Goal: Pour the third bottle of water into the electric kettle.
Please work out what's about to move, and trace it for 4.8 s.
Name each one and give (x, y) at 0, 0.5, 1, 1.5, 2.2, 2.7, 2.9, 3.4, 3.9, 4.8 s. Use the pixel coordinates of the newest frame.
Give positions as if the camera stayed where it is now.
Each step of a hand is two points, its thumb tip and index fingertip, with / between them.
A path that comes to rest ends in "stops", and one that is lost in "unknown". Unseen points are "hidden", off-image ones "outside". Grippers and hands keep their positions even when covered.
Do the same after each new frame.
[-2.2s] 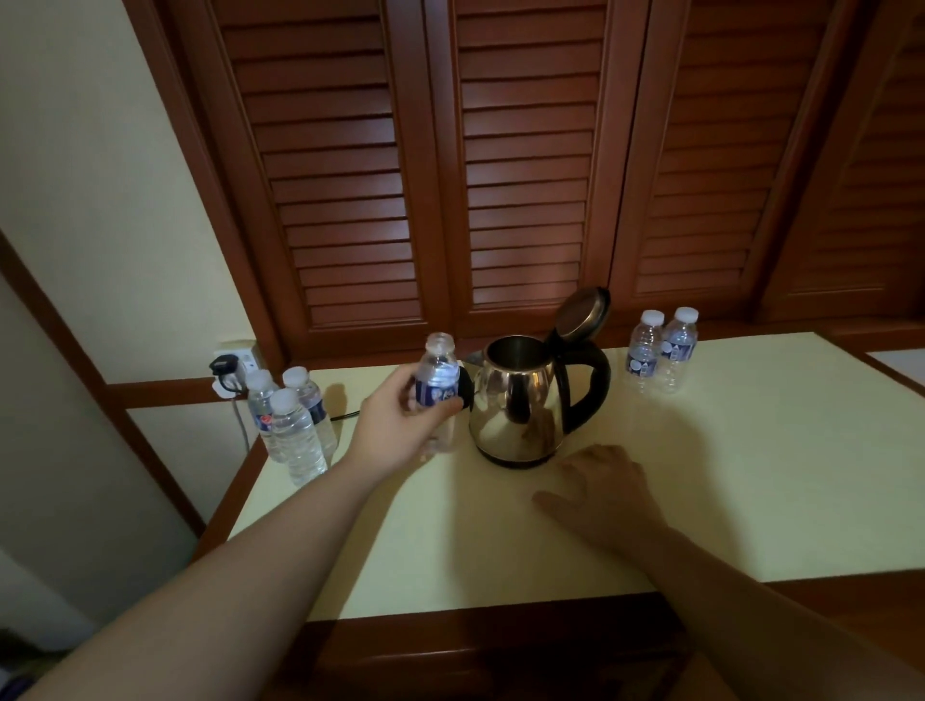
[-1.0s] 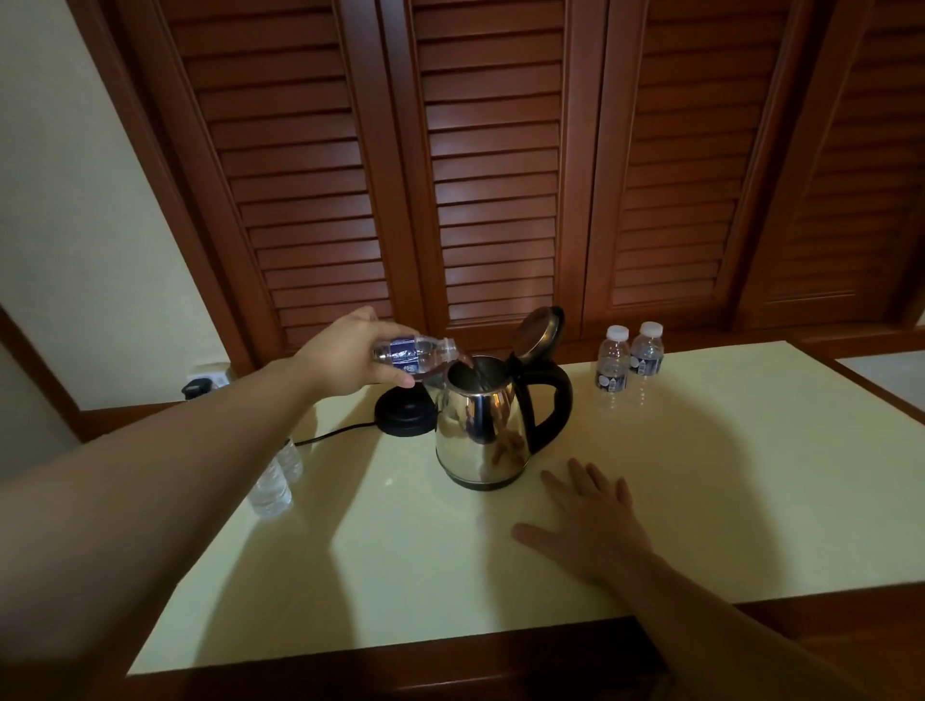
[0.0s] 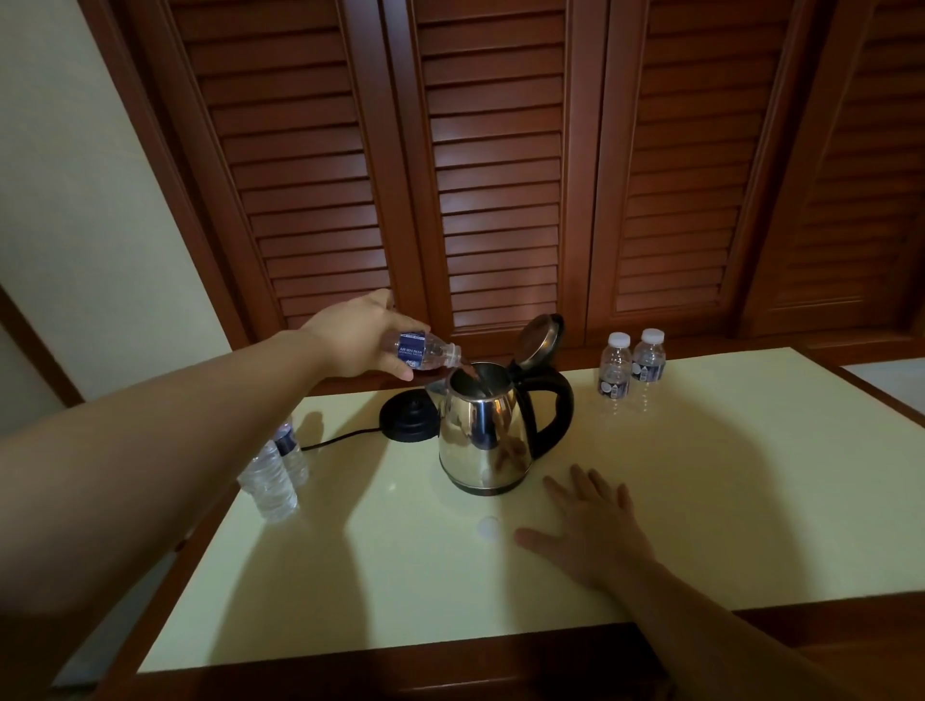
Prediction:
clear water bottle with dark blue label: (406, 348) (414, 333) (425, 336) (424, 338) (377, 493) (410, 500) (436, 498) (555, 489) (642, 443) (656, 422)
white bottle cap: (488, 526) (488, 526) (488, 526) (488, 526) (473, 503) (461, 483) (490, 485) (608, 468) (681, 416) (659, 382)
left hand: (414, 373)/(432, 322) (421, 356)/(442, 306) (427, 357)/(459, 314) (431, 358)/(446, 306) (392, 517)/(387, 465) (428, 519)/(432, 468) (455, 519)/(456, 468) (578, 511)/(569, 459) (672, 465)/(649, 426) (642, 477)/(600, 435)
right hand: (520, 528)/(548, 470) (522, 527)/(548, 471) (523, 528)/(548, 471) (523, 525)/(547, 470) (476, 536)/(488, 515) (461, 483)/(464, 472) (490, 486)/(489, 469) (598, 457)/(611, 476) (687, 409)/(706, 441) (655, 457)/(667, 425)

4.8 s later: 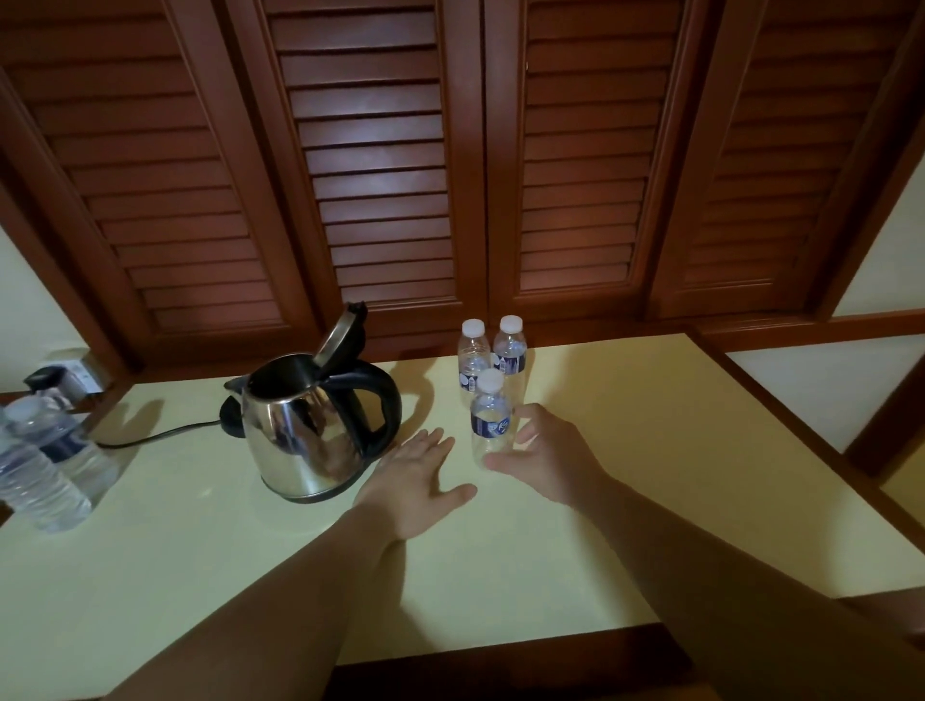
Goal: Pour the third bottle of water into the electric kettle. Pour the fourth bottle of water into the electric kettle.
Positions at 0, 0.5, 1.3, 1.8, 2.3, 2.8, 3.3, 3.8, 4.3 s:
clear water bottle with dark blue label: (491, 423) (515, 396) (517, 385) stops
clear ribbed water bottle without label: (32, 483) (32, 483) (32, 483) (32, 483) (32, 483) (44, 479) (180, 493) (208, 503) (210, 501)
white bottle cap: (490, 380) (517, 354) stops
white bottle cap: outside outside outside outside outside (6, 438) (154, 451) (137, 468) (137, 465)
left hand: (473, 484)/(450, 432) (473, 484)/(450, 430) (462, 491)/(449, 435) (267, 581)/(287, 546) (43, 581)/(21, 540) (57, 509)/(31, 490) (176, 539)/(161, 513) (197, 548)/(185, 527) (195, 545)/(196, 515)
right hand: (484, 462)/(510, 425) (502, 433)/(526, 415) (495, 454)/(510, 450) (297, 531)/(307, 536) (152, 595)/(195, 527) (158, 595)/(203, 527) (147, 531)/(205, 459) (125, 475)/(167, 471) (127, 469)/(145, 459)

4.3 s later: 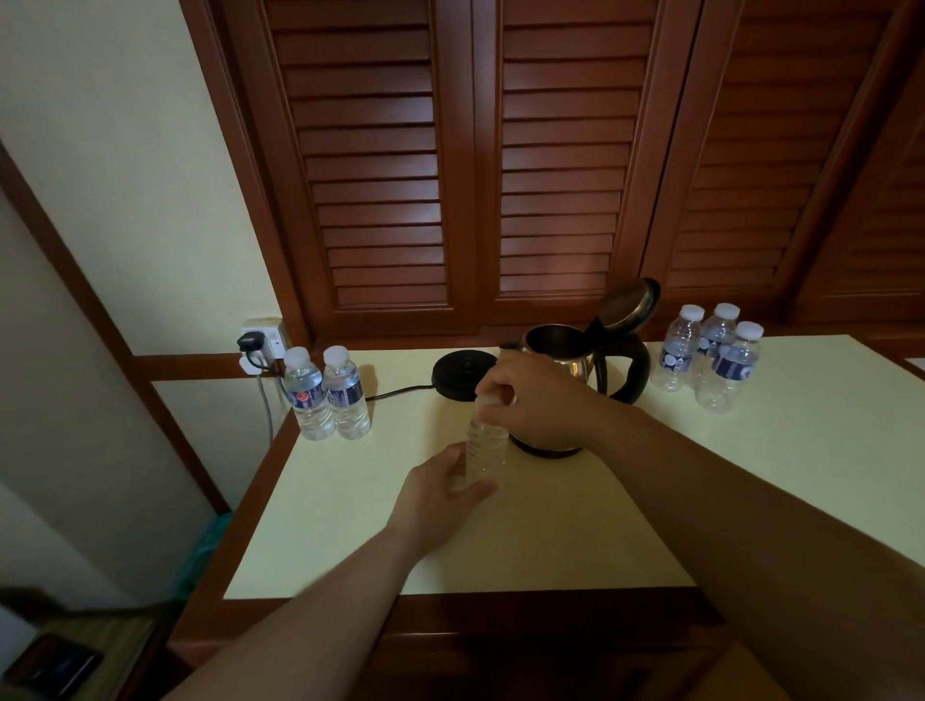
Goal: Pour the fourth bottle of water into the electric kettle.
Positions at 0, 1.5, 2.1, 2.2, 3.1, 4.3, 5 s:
clear ribbed water bottle without label: (486, 447) (488, 356) (481, 331) (483, 327) (486, 300) (517, 300) (495, 334)
left hand: (491, 481)/(481, 456) (516, 369)/(495, 324) (501, 356)/(505, 303) (499, 353)/(507, 300) (498, 320)/(517, 269) (515, 318)/(550, 277) (510, 350)/(500, 304)
right hand: (479, 405)/(479, 399) (589, 504)/(607, 451) (597, 498)/(608, 451) stops

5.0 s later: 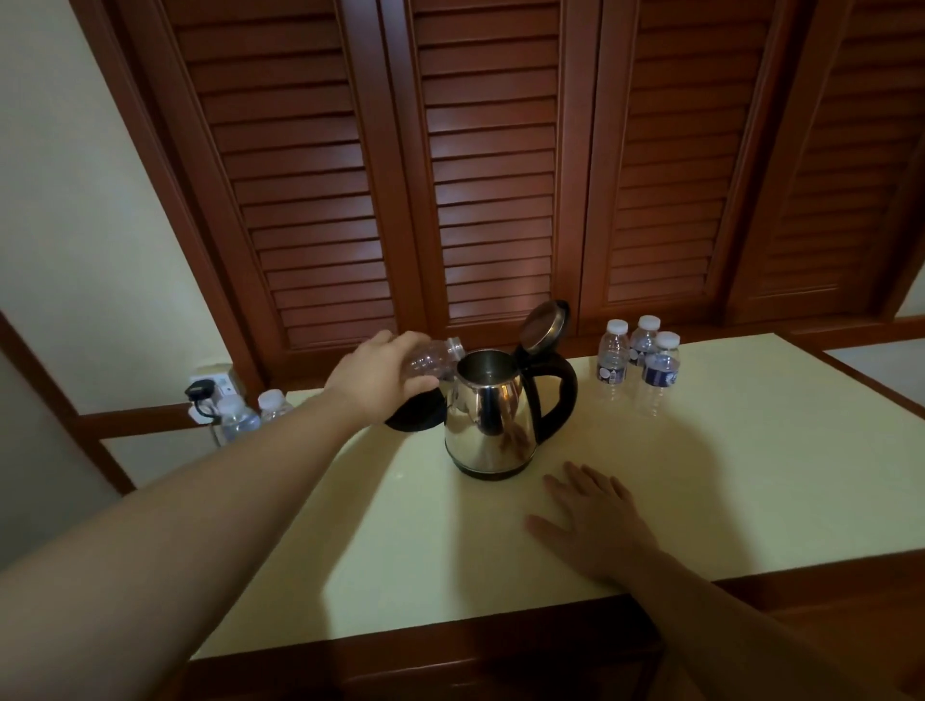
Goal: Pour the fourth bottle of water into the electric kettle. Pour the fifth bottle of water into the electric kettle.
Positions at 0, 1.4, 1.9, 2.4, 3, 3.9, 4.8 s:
clear ribbed water bottle without label: (422, 366) (501, 468) (602, 447) (659, 421) (627, 383) stops
white bottle cap: hidden (554, 461) (657, 432) (712, 406) (630, 349) stops
left hand: (436, 379)/(426, 336) (522, 495)/(528, 447) (624, 462)/(614, 411) (683, 436)/(662, 393) (639, 402)/(622, 373) (588, 494)/(583, 477) (288, 500)/(239, 460)
right hand: (533, 515)/(547, 470) (556, 464)/(541, 451) (647, 422)/(654, 447) (701, 395)/(718, 422) (694, 459)/(688, 425) (627, 482)/(624, 455) (412, 541)/(420, 490)

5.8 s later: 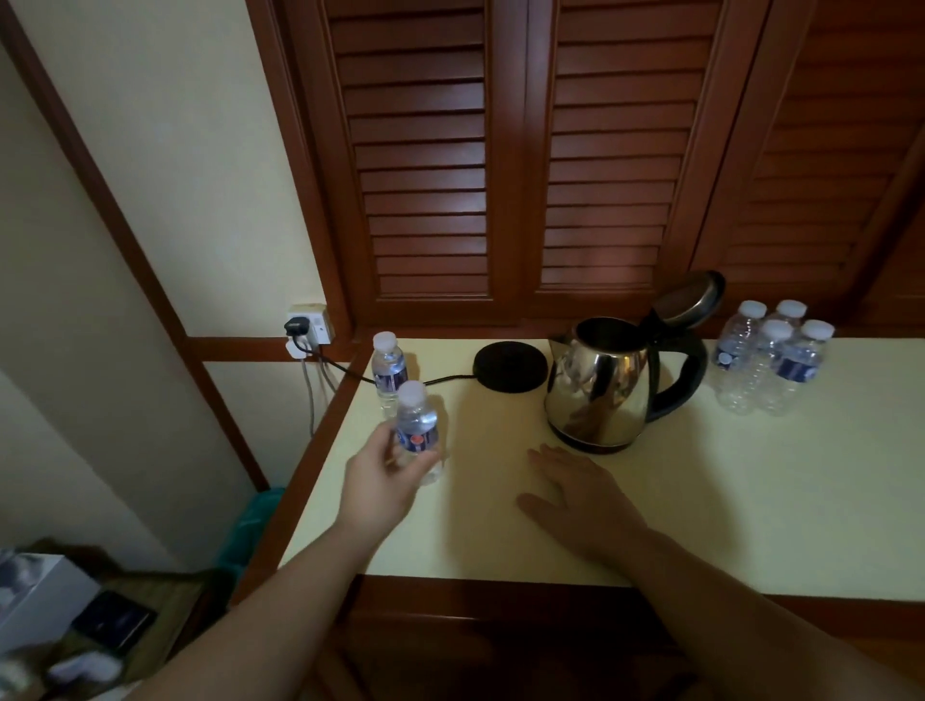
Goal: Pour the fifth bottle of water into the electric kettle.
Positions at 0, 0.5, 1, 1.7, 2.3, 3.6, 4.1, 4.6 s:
clear water bottle with blue and red label: (418, 435) (507, 443) (531, 451) (533, 450) (532, 452) (531, 311) (531, 298) (533, 288)
white bottle cap: (412, 392) (508, 404) (538, 407) (546, 399) hidden hidden hidden hidden
left hand: (438, 455)/(424, 427) (520, 474)/(507, 449) (540, 476)/(534, 447) (542, 475)/(538, 444) (549, 466)/(528, 431) (540, 332)/(552, 279) (540, 319)/(556, 267) (542, 309)/(564, 257)
right hand: (521, 491)/(531, 442) (516, 414)/(522, 385) (516, 415)/(540, 413) (538, 402)/(527, 379) (609, 488)/(615, 461) (634, 493)/(658, 441) stops

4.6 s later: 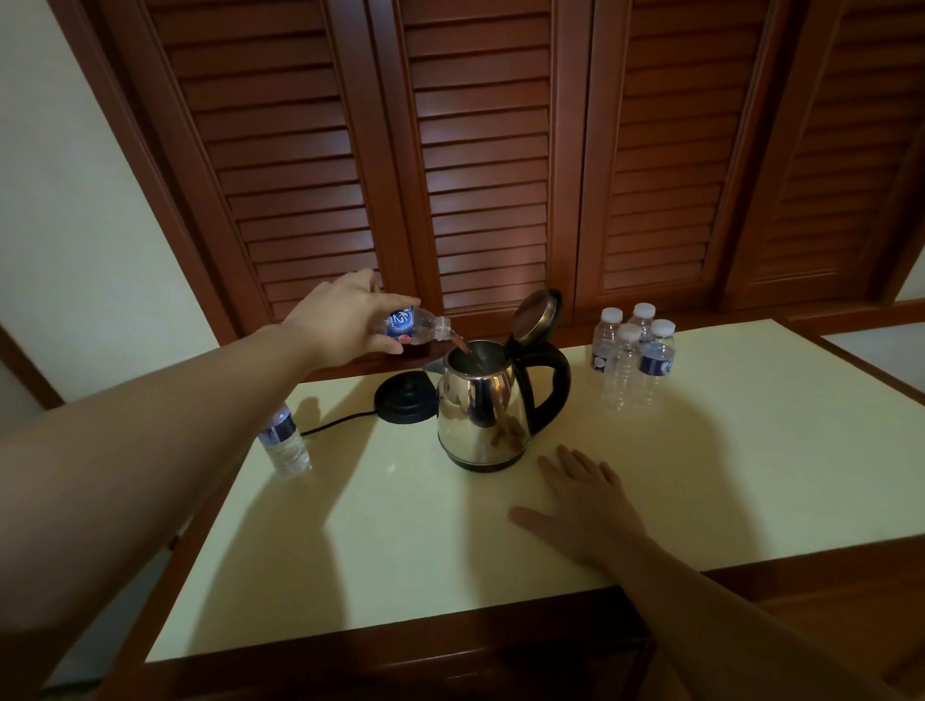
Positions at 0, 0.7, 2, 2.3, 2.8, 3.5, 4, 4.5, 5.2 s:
clear water bottle with blue and red label: (396, 324) (407, 309) (391, 392) (388, 464) (400, 478) (434, 481) (515, 478) (602, 452) (643, 419)
white bottle cap: hidden hidden hidden hidden (443, 460) (479, 468) (570, 465) (646, 433) (637, 378)
left hand: (403, 344)/(419, 292) (411, 331)/(435, 281) (410, 409)/(391, 377) (409, 481)/(393, 440) (416, 500)/(410, 452) (451, 504)/(451, 451) (537, 506)/(532, 451) (626, 477)/(615, 424) (663, 431)/(635, 399)
right hand: (516, 507)/(542, 451) (518, 506)/(542, 451) (512, 507)/(537, 454) (485, 506)/(496, 483) (438, 463)/(436, 454) (478, 464)/(481, 463) (561, 456)/(574, 468) (647, 440)/(652, 437) (696, 428)/(717, 441)

